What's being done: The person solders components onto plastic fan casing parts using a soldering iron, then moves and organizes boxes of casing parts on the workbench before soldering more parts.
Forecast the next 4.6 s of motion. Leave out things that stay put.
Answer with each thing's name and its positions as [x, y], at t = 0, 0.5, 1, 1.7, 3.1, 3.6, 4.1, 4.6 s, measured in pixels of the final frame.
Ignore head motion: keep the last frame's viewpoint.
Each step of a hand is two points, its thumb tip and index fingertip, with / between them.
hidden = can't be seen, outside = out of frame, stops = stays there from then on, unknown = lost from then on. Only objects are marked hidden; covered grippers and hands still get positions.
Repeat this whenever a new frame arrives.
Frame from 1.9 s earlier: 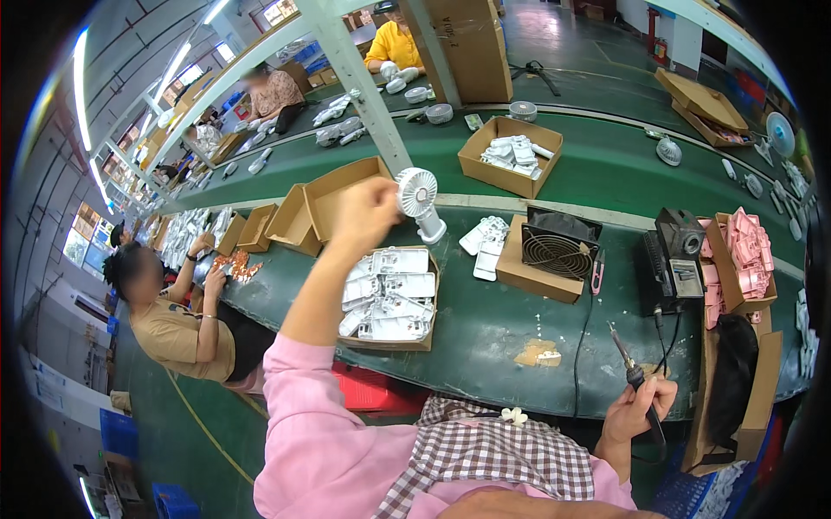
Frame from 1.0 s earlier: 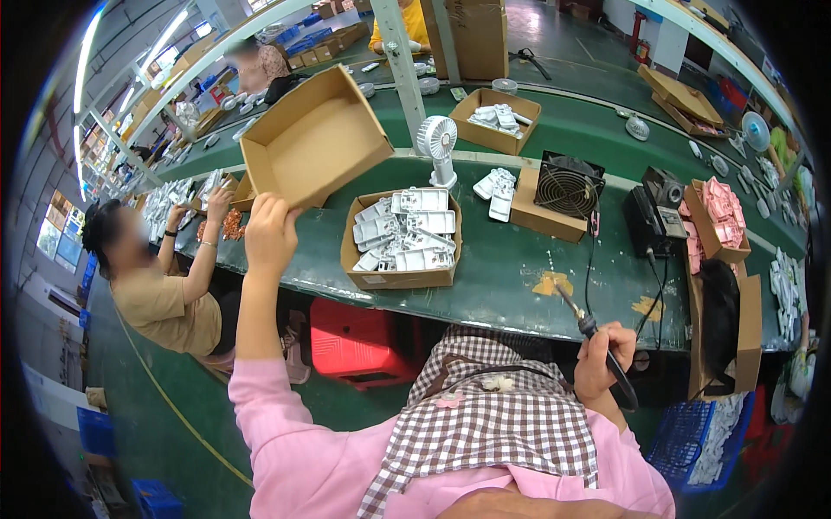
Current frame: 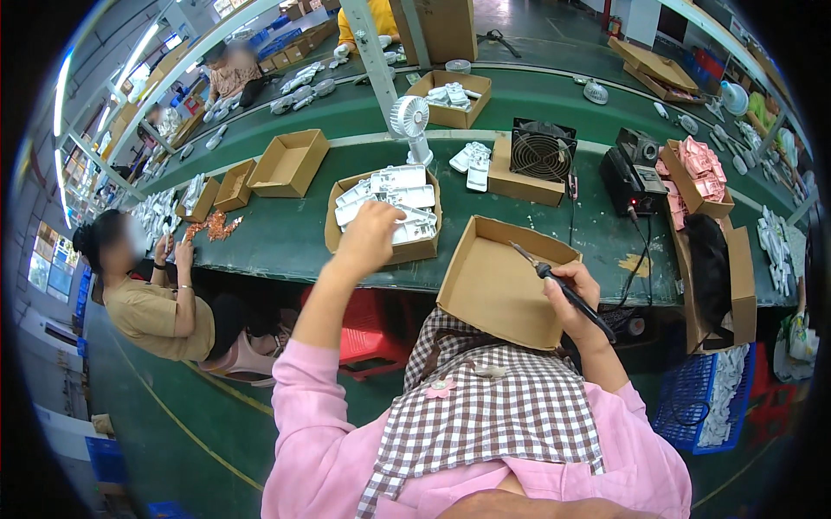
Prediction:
stack of white plastic casings: [361, 202] [361, 202] [361, 202] [361, 202] [360, 220] [361, 221] [367, 218] [370, 217]
left hand: [394, 228]/[401, 223] [395, 245]/[404, 221] [386, 213]/[381, 212] [418, 216]/[408, 213] [355, 238]/[344, 210] [363, 242]/[346, 211] [366, 235]/[354, 209] [375, 238]/[354, 204]
right hand: [549, 282]/[555, 276] [538, 281]/[547, 276] [540, 282]/[548, 279] [538, 285]/[547, 282] [547, 263]/[555, 259] [550, 263]/[556, 261] stops

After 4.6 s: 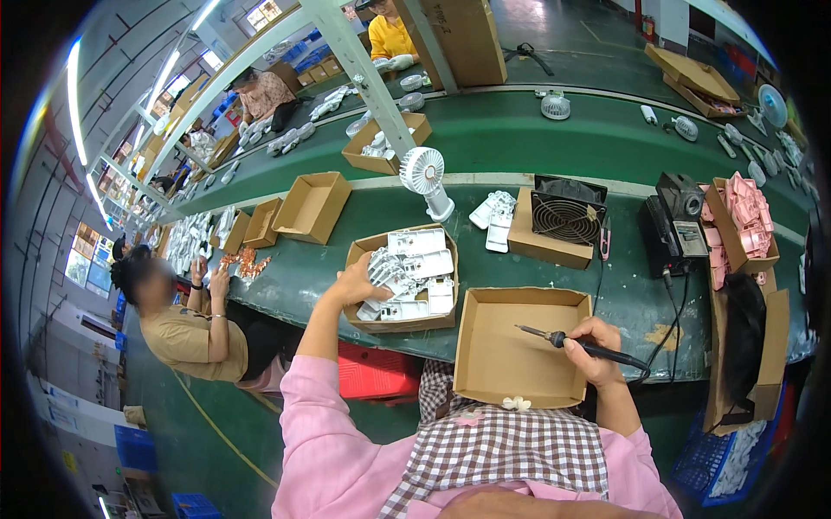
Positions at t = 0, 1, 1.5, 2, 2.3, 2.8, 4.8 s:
black soldering iron: [560, 339] [574, 330] [581, 325] [565, 317] [572, 327] [570, 322] [566, 306]
stack of white plastic casings: [387, 274] [349, 282] [465, 268] [496, 265] [497, 271] [500, 276] [506, 265]
left hand: [391, 298]/[372, 256] [350, 300]/[364, 255] [481, 291]/[474, 258] [516, 287]/[486, 245] [518, 298]/[499, 257] [519, 298]/[497, 261] [525, 288]/[504, 251]
right hand: [567, 343]/[575, 340] [585, 331]/[591, 329] [593, 334]/[598, 328] [568, 323]/[582, 319] [576, 334]/[589, 327] [577, 327]/[585, 323] [575, 306]/[579, 312]

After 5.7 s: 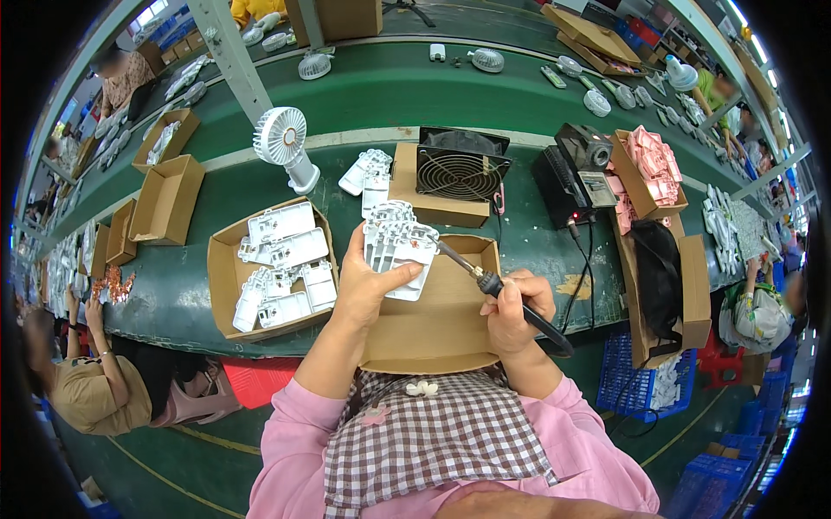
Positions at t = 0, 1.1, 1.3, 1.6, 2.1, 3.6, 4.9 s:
black soldering iron: [491, 284] [472, 286] [469, 287] [469, 286] [471, 285] [488, 286] [465, 285]
left hand: [418, 267]/[389, 221] [405, 253]/[376, 222] stops
right hand: [504, 288]/[508, 286] [480, 285]/[491, 290] [478, 286]/[488, 291] [477, 285]/[488, 292] [481, 285]/[489, 290] [500, 290]/[508, 284] [474, 284]/[485, 289]

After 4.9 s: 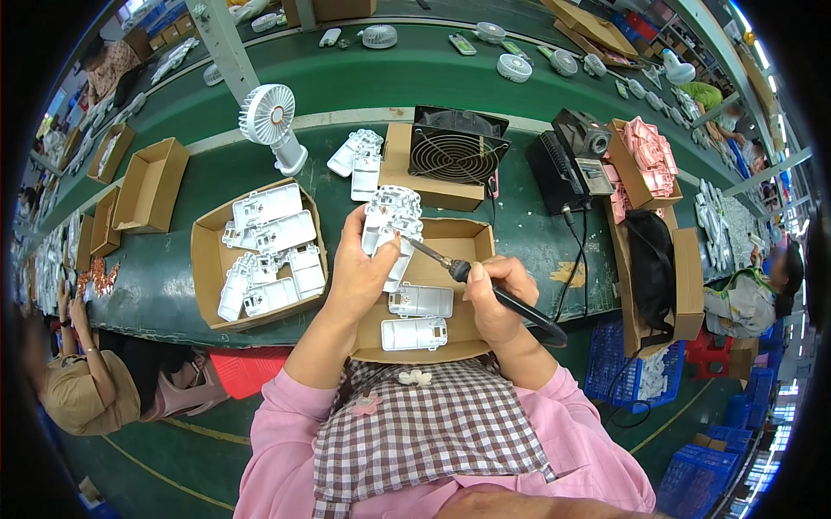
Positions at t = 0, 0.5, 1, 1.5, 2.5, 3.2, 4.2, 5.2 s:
black soldering iron: [461, 271] [460, 270] [469, 271] [482, 272] [477, 273] [466, 271] stops
left hand: [397, 238]/[380, 211] [394, 244]/[378, 212] [395, 241]/[380, 209] [394, 245]/[407, 233] [411, 256]/[399, 226] [408, 251]/[396, 227] unknown
right hand: [470, 270]/[481, 275] [469, 270]/[479, 274] [480, 271]/[488, 277] [497, 276]/[501, 275] [490, 275]/[496, 276] [477, 270]/[487, 276] [479, 269]/[486, 276] [486, 264]/[489, 274]

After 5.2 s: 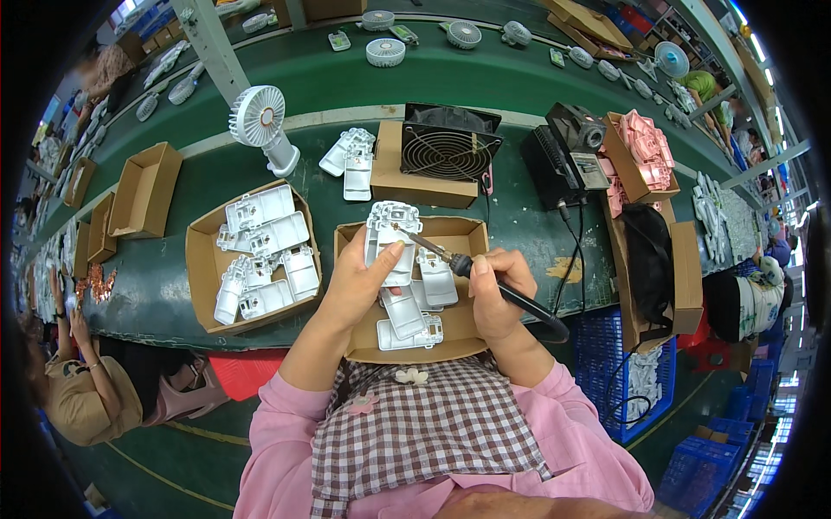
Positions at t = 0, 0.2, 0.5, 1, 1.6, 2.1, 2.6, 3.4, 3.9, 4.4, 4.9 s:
right hand: [479, 262]/[483, 272] [477, 260]/[483, 271] [476, 260]/[482, 269] [477, 261]/[483, 270] [476, 260]/[482, 269] [494, 266]/[500, 270] [473, 260]/[481, 270] [469, 258]/[479, 270] [473, 258]/[481, 270] [472, 258]/[479, 270] [494, 263]/[497, 268]

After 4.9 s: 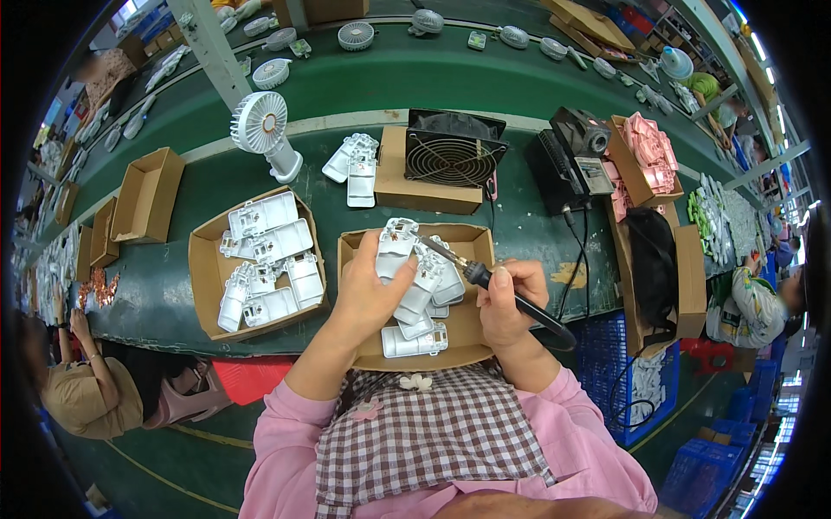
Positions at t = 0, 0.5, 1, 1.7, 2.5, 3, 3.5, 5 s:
black soldering iron: [478, 274] [458, 276] [456, 274] [460, 272] [482, 272] [480, 268] [472, 267] [466, 267]
worn cardboard box of white casings: [258, 263] [258, 263] [258, 263] [258, 263] [258, 263] [252, 271] [239, 262] [237, 264]
stack of white plastic casings: [396, 245] [392, 249] [392, 249] [396, 251] [415, 290] stops
bunch of white plastic casings: [266, 228] [266, 228] [266, 228] [266, 228] [266, 228] [266, 228] [266, 228] [220, 244]
left hand: [410, 262]/[398, 240] [392, 249]/[402, 245] [393, 248]/[402, 245] [396, 253]/[406, 253] [398, 267]/[390, 242] [314, 309]/[298, 295] [214, 285]/[203, 290] [202, 257]/[212, 232]
right hand: [499, 272]/[502, 276] [470, 272]/[480, 278] [469, 268]/[478, 280] [472, 269]/[481, 279] [498, 265]/[502, 278] [496, 260]/[500, 276] [488, 259]/[492, 272] [480, 257]/[487, 272]

